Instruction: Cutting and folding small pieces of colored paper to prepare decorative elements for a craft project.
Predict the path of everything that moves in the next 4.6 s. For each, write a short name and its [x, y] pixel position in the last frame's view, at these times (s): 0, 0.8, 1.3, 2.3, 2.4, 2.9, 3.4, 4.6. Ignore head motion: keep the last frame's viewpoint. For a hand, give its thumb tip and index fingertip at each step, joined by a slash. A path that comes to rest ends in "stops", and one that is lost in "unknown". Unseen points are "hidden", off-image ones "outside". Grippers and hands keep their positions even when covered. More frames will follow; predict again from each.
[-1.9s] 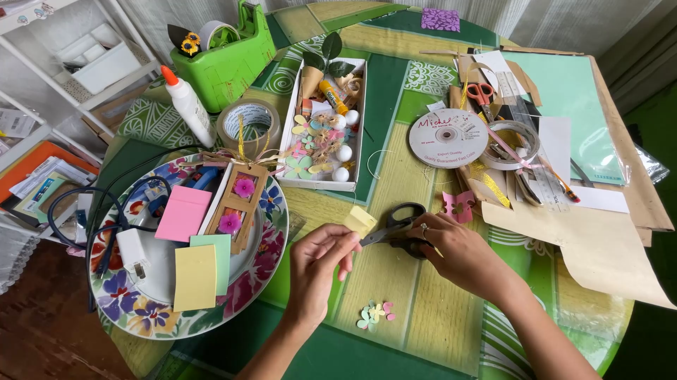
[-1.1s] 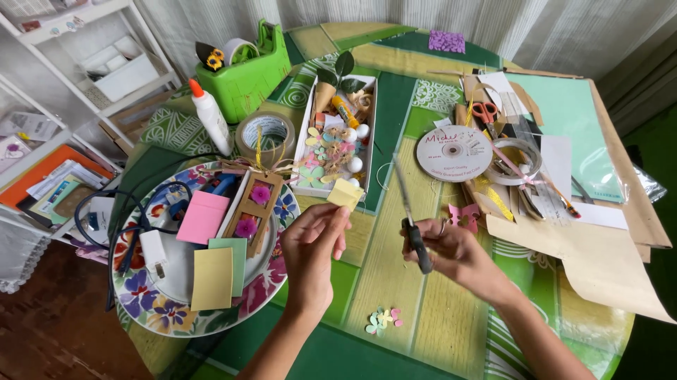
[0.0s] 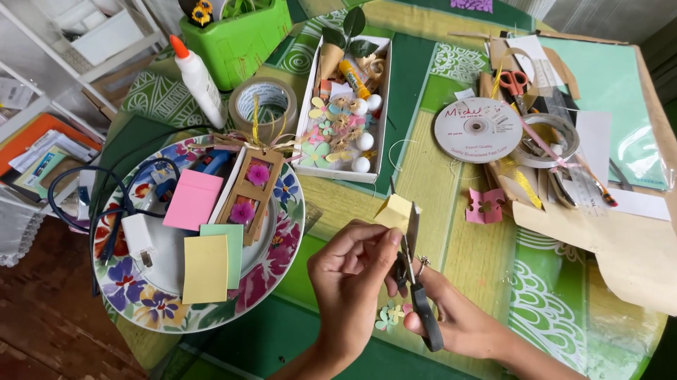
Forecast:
black-handled scissors: [411, 274] [411, 272] [413, 273] [414, 269] [413, 268] [424, 266] [414, 267] [420, 269]
folded yellow paper: [397, 213] [393, 214] [395, 219] [404, 215] [403, 215] [412, 218] [408, 223] [417, 234]
right hand: [405, 317]/[391, 297] [399, 311]/[389, 291] [405, 314]/[394, 293] [401, 308]/[401, 290] [402, 308]/[399, 290] [424, 312]/[405, 284] [416, 311]/[394, 281] [423, 316]/[398, 283]

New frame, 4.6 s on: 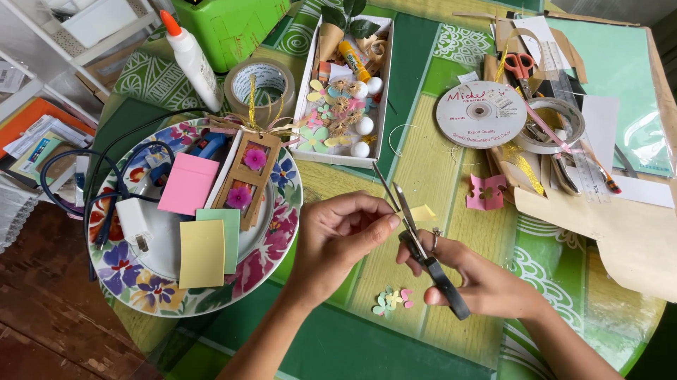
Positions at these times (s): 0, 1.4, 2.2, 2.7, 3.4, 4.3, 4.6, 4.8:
black-handled scissors: [421, 251] [415, 247] [414, 244] [415, 245] [413, 243] [415, 227] [421, 216] [421, 216]
folded yellow paper: [419, 214] [400, 217] [413, 216] [399, 212] [395, 211] [380, 179] stops
tiny yellow butterfly cutout: hidden hidden hidden hidden hidden [409, 219] [421, 223] [431, 231]
left hand: [397, 225]/[398, 222] [387, 226]/[387, 230] [397, 214]/[400, 219] [391, 219]/[395, 223] [387, 217]/[389, 228] [403, 225]/[407, 222] [421, 229]/[417, 232] [428, 238]/[427, 239]
right hand: [424, 297]/[399, 265] [420, 296]/[406, 273] [413, 286]/[390, 253] [416, 291]/[400, 265] [414, 289]/[401, 268] [436, 248]/[437, 225] [447, 239]/[449, 227] [442, 245]/[442, 233]

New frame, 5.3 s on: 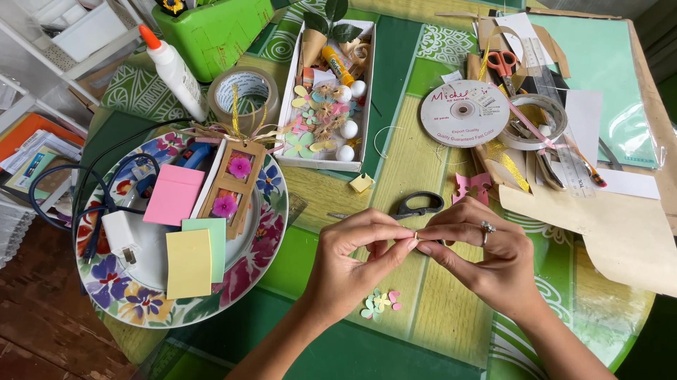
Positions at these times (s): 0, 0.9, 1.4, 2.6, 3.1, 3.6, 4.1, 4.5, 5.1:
tiny yellow butterfly cutout: [415, 236] [424, 245] [421, 246] [420, 239] [417, 239] [415, 240] [415, 238] [411, 226] [407, 283]
left hand: [413, 245]/[418, 238] [419, 254]/[423, 244] [415, 249]/[416, 252] [412, 245]/[419, 239] [410, 247]/[412, 246] [415, 250]/[415, 248] [409, 245]/[410, 241] [408, 235]/[409, 232] [375, 222]/[379, 218]
right hand: [421, 251]/[418, 238] [430, 247]/[424, 246] [427, 246]/[419, 242] [422, 247]/[426, 238] [427, 239]/[422, 242] [424, 241]/[425, 246] [429, 226]/[420, 236] [418, 236]/[416, 240] [422, 284]/[415, 283]

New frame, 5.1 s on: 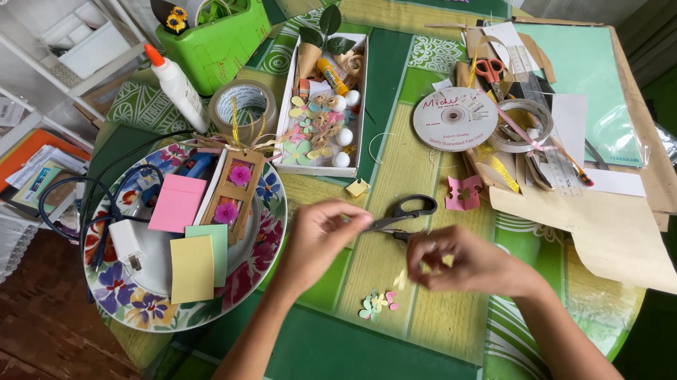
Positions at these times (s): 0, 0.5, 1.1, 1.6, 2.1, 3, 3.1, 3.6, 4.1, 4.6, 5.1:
folded yellow paper: [358, 188] [358, 188] [357, 189] [376, 219] [388, 237] [391, 243] [394, 251] [395, 249] [393, 249] [398, 244] [400, 223]
tiny yellow butterfly cutout: [400, 280] [375, 307] stops
left hand: [368, 223]/[373, 220] [331, 202]/[332, 203] [347, 200]/[352, 187] [367, 229]/[367, 222] [382, 237]/[379, 230] [388, 238]/[392, 228] [389, 245]/[396, 233] [388, 243]/[399, 239] [395, 247]/[398, 230] [396, 247]/[393, 243] [393, 250]/[380, 239]
right hand: [416, 282]/[409, 281] [391, 304]/[395, 302] [399, 237]/[389, 233] [404, 216]/[389, 209] [399, 243]/[388, 215] [400, 234]/[396, 224] [407, 237]/[401, 231] [410, 244]/[402, 229] [405, 242]/[400, 232] [422, 235]/[408, 246] [418, 235]/[414, 237]

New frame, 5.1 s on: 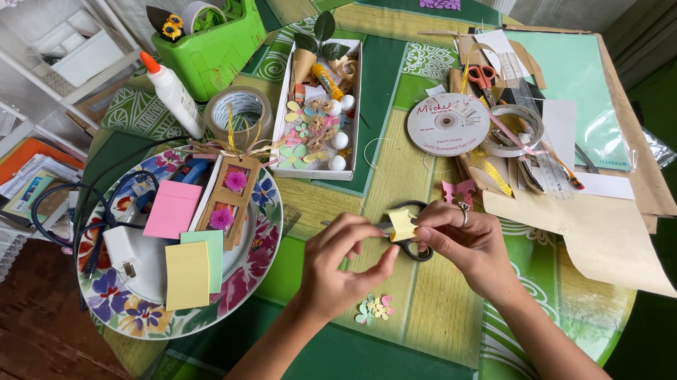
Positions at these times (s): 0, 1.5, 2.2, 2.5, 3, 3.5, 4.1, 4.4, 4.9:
folded yellow paper: [402, 224] [392, 224] [396, 225] [397, 224] [400, 219] [390, 222] [422, 291] [425, 289] [423, 280]
left hand: [395, 251]/[382, 240] [392, 245]/[396, 236] [393, 247]/[398, 241] [392, 245]/[397, 237] [390, 240]/[394, 232] [390, 238]/[388, 250] [415, 277]/[404, 282] [407, 282]/[403, 280] [401, 267]/[401, 261]
right hand: [420, 236]/[416, 238] [400, 250]/[400, 235] [401, 249]/[402, 240] [399, 246]/[398, 240] [403, 241]/[404, 236] [401, 244]/[398, 243] [415, 267]/[423, 254] [435, 265]/[437, 265] [427, 271]/[420, 261]

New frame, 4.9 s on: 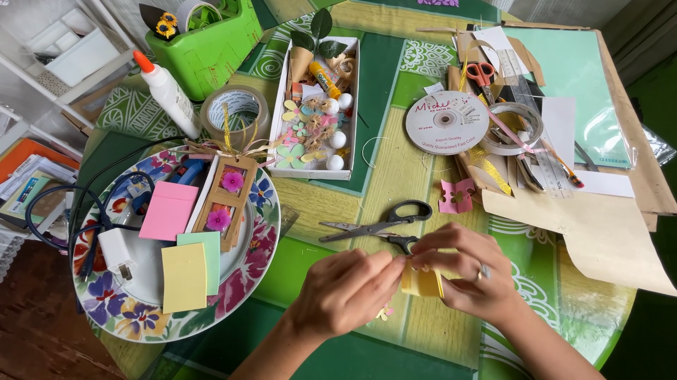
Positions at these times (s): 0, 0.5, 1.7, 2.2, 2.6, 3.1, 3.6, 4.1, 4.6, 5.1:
black-handled scissors: [378, 228] [378, 228] [378, 228] [378, 228] [378, 228] [383, 225] [390, 224] [372, 244] [353, 256] [357, 254]
folded yellow paper: [422, 281] [400, 228] [391, 238] [402, 226] [390, 222] [353, 206] [354, 206] [335, 194] [334, 202] [342, 202]
left hand: [400, 267]/[400, 262] [396, 249]/[401, 245] [393, 248]/[393, 244] [392, 245]/[395, 239] [387, 242]/[386, 241] [352, 226]/[354, 227] [352, 226]/[356, 225] [337, 218]/[339, 220] [340, 219]/[339, 242] [343, 221]/[341, 227]
right hand: [426, 271]/[419, 261] [404, 247]/[403, 244] [401, 253]/[395, 262] [407, 234]/[406, 240] [408, 228]/[398, 241] [409, 255]/[406, 238] [419, 244]/[413, 213] [381, 292]/[369, 261] [354, 295]/[355, 279] [356, 292]/[346, 263]

